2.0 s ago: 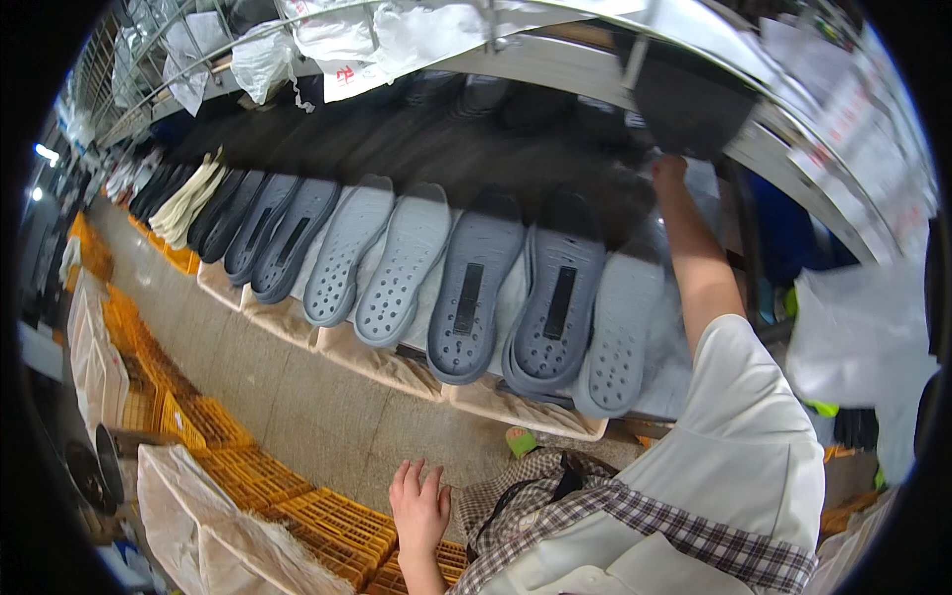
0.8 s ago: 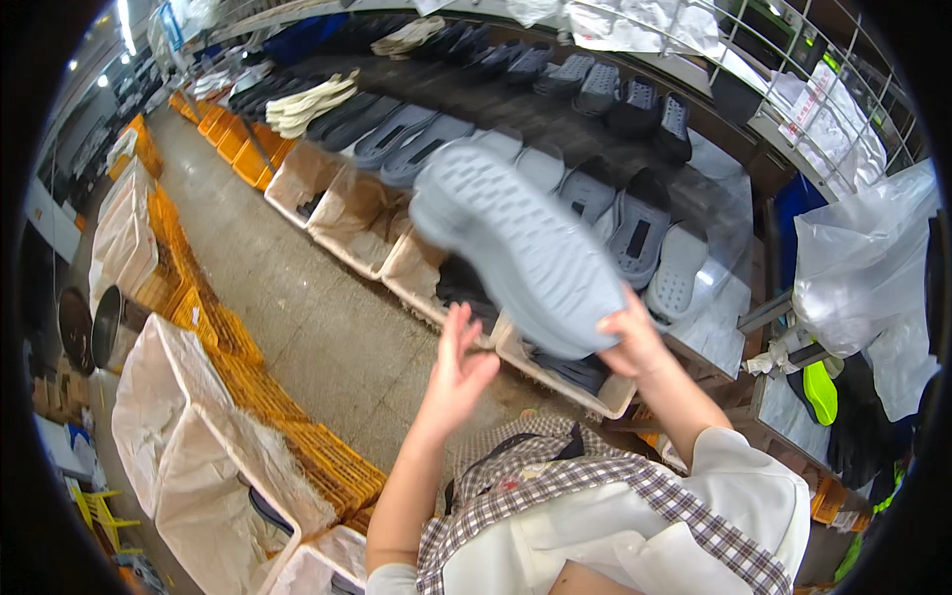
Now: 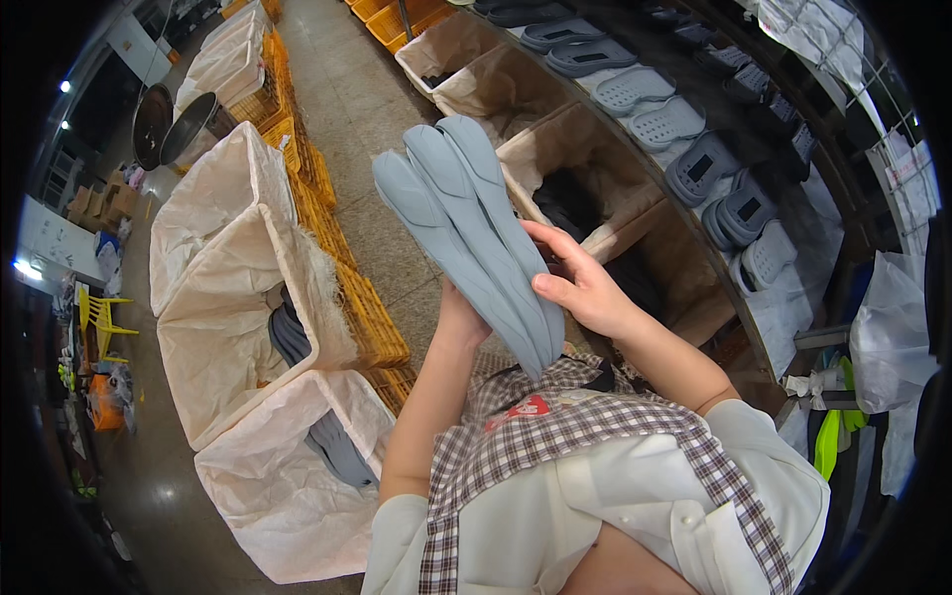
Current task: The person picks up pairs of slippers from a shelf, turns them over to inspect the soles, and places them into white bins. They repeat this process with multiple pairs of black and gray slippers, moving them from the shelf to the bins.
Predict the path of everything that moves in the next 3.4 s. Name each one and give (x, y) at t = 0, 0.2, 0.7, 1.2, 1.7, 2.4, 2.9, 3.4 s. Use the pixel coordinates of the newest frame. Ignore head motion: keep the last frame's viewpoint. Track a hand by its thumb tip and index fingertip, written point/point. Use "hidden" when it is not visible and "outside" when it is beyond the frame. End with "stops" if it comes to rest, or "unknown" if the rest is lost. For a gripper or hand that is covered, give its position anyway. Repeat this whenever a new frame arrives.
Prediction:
stack of light gray slipper soles: (473, 238) (477, 246) (498, 252) (484, 265) (482, 264) (472, 264) (494, 272) (511, 280)
stack of light gray slipper soles: (765, 257) (765, 257) (765, 257) (765, 257) (765, 257) (763, 258) (781, 271) (556, 267)
left hand: (480, 245)/(497, 229) (487, 258)/(492, 238) (469, 258)/(483, 238) (457, 273)/(490, 256) (474, 273)/(507, 259) (471, 273)/(496, 264) (479, 284)/(504, 274) (508, 262)/(531, 246)
right hand: (534, 283)/(520, 225) (523, 299)/(519, 228) (554, 257)/(532, 239) (547, 306)/(525, 257) (557, 310)/(531, 262) (777, 254)/(770, 258) (785, 275)/(776, 273) (554, 258)/(574, 210)

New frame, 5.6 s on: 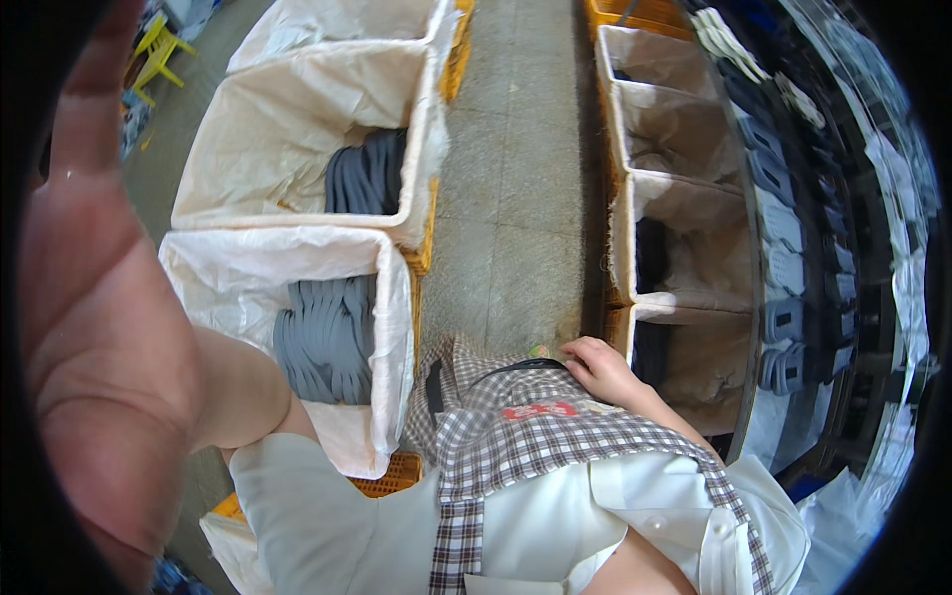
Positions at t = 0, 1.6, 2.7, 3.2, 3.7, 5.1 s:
right hand: (569, 366)/(566, 352) (610, 372)/(608, 361) (605, 377)/(604, 366) (598, 383)/(597, 372) (595, 386)/(595, 373) (820, 390)/(815, 384)

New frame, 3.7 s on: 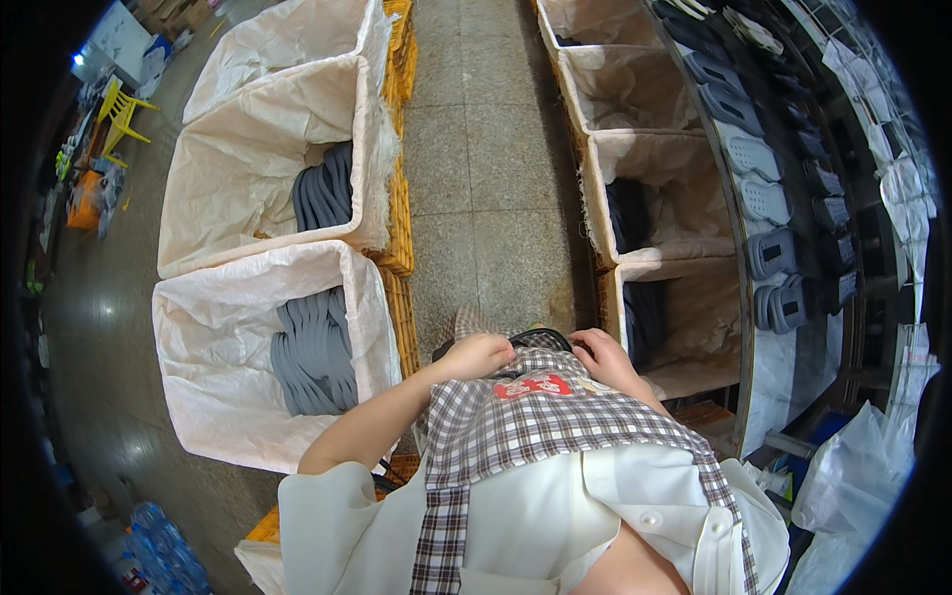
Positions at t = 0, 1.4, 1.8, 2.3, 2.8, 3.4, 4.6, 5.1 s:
stack of dark gray slipper soles: (840, 292) (836, 292) (833, 317) (844, 255) (587, 46) (570, 59) (612, 83) (625, 88)
left hand: (514, 358)/(508, 356) (599, 283)/(593, 272) (603, 274)/(594, 265) (596, 217)/(598, 198) (564, 33)/(577, 53) (548, 65)/(580, 84) (590, 93)/(596, 83) (599, 87)/(607, 87)
right hand: (575, 352)/(575, 339) (830, 323)/(824, 317) (829, 346)/(825, 342) (842, 339)/(836, 322) (633, 160)/(658, 105) (623, 109)/(619, 73) (623, 143)/(646, 99) (667, 129)/(656, 112)

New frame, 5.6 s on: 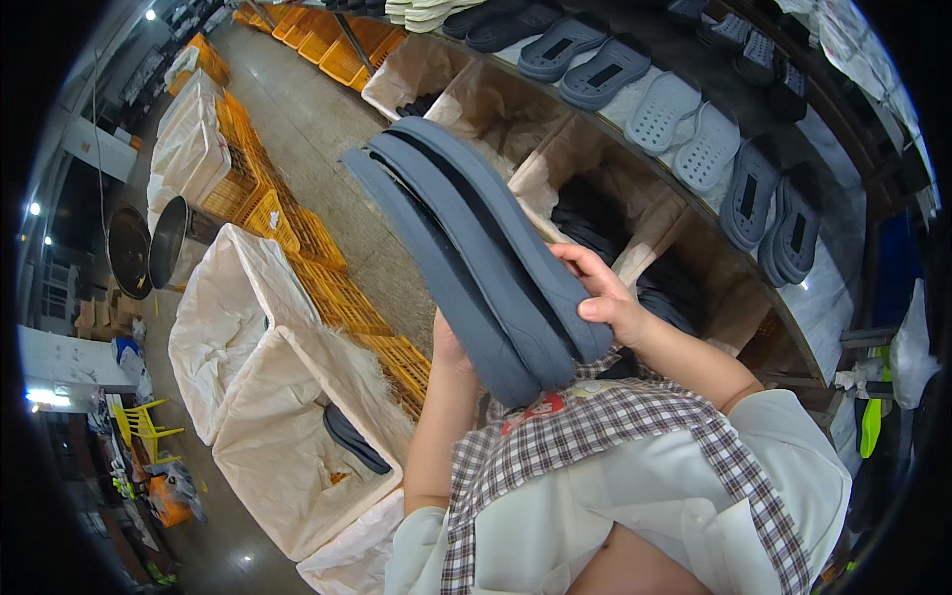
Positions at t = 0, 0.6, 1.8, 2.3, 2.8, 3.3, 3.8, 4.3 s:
stack of dark gray slipper soles: (483, 260) (479, 275) (828, 230) (816, 215) (818, 219) (829, 231) stops
stack of dark gray slipper soles: (790, 89) (790, 89) (790, 89) (790, 89) (790, 89) (790, 89) (793, 103) (809, 96)
left hand: (462, 274)/(489, 248) (499, 255)/(513, 243) (750, 240)/(749, 220) (542, 283)/(544, 280) (454, 321)/(457, 319) (479, 272)/(482, 272) (501, 247)/(505, 248) (499, 230)/(501, 231)
right hand: (585, 306)/(541, 249) (570, 329)/(542, 264) (856, 224)/(838, 216) (836, 205)/(820, 212) (835, 212)/(823, 222) (832, 152)/(843, 162) (798, 126)/(794, 137) (825, 110)/(821, 105)

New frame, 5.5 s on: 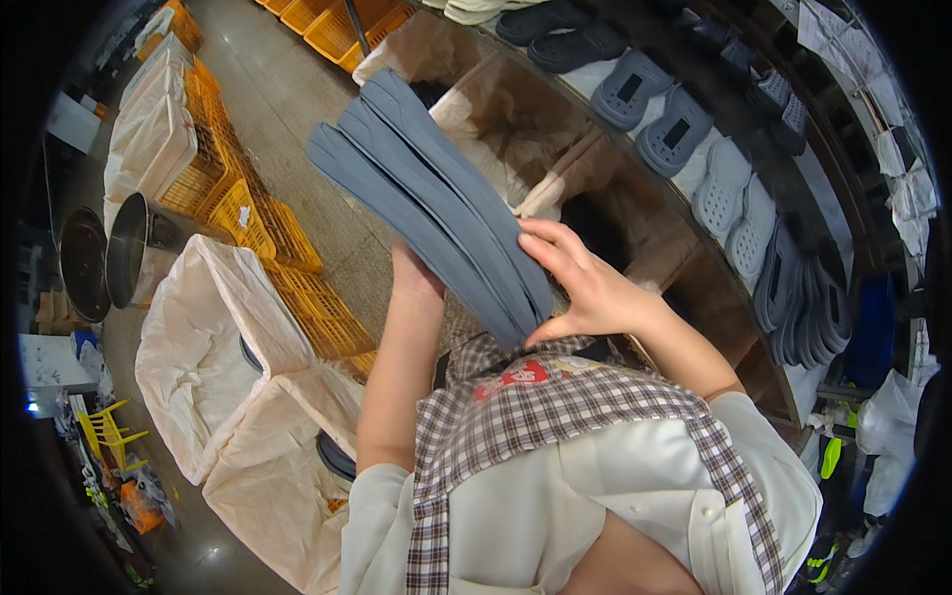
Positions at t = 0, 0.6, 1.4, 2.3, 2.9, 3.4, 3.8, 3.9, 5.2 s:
stack of dark gray slipper soles: (439, 205) (441, 222) (485, 188) (508, 211) (491, 216) (564, 201) (764, 240) (807, 253) hidden
left hand: (406, 191)/(435, 169) (419, 200)/(453, 188) (490, 224)/(470, 177) (480, 227)/(489, 204) (482, 242)/(495, 218) (546, 233)/(529, 187) (648, 258)/(644, 208) (631, 264)/(630, 225) (562, 278)/(558, 272)
right hand: (536, 343)/(517, 237) (537, 323)/(517, 204) (520, 291)/(525, 194) (563, 269)/(548, 210) (558, 282)/(542, 216) (563, 271)/(625, 212) (779, 262)/(763, 240) (820, 263)/(807, 254) (792, 152)/(791, 159)

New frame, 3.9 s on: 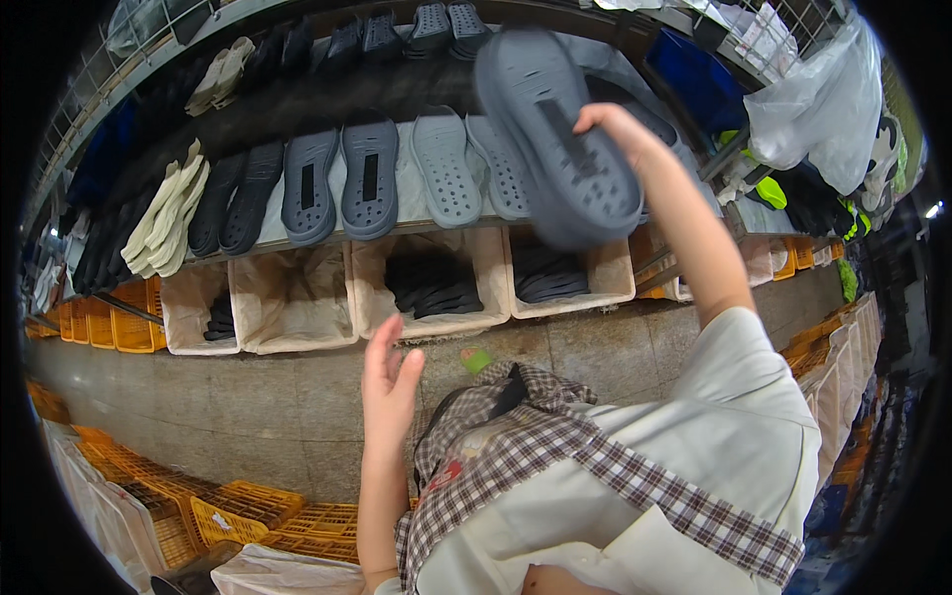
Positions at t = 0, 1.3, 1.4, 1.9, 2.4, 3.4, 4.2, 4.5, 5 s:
stack of dark gray slipper soles: (558, 137) hidden hidden (579, 151) stops
stack of light gray slipper soles: (469, 27) (478, 40) (486, 46) (496, 24) (255, 262) (271, 481) (273, 442) (317, 455) (307, 444)
left hand: (415, 352)/(390, 316) (411, 378)/(407, 374) (415, 383)/(411, 381) (398, 386)/(395, 382) (293, 383)/(266, 365) (267, 471)/(276, 434) (308, 452)/(273, 439) (303, 453)/(284, 422) (303, 461)/(293, 428)
right hand: (578, 130)/(559, 137) (493, 50)/(500, 55) (498, 55)/(503, 61) (514, 7)/(511, 11) (352, 237)/(316, 230) (374, 513)/(278, 436) (367, 465)/(286, 398) (324, 406)/(279, 408) (345, 437)/(309, 407)

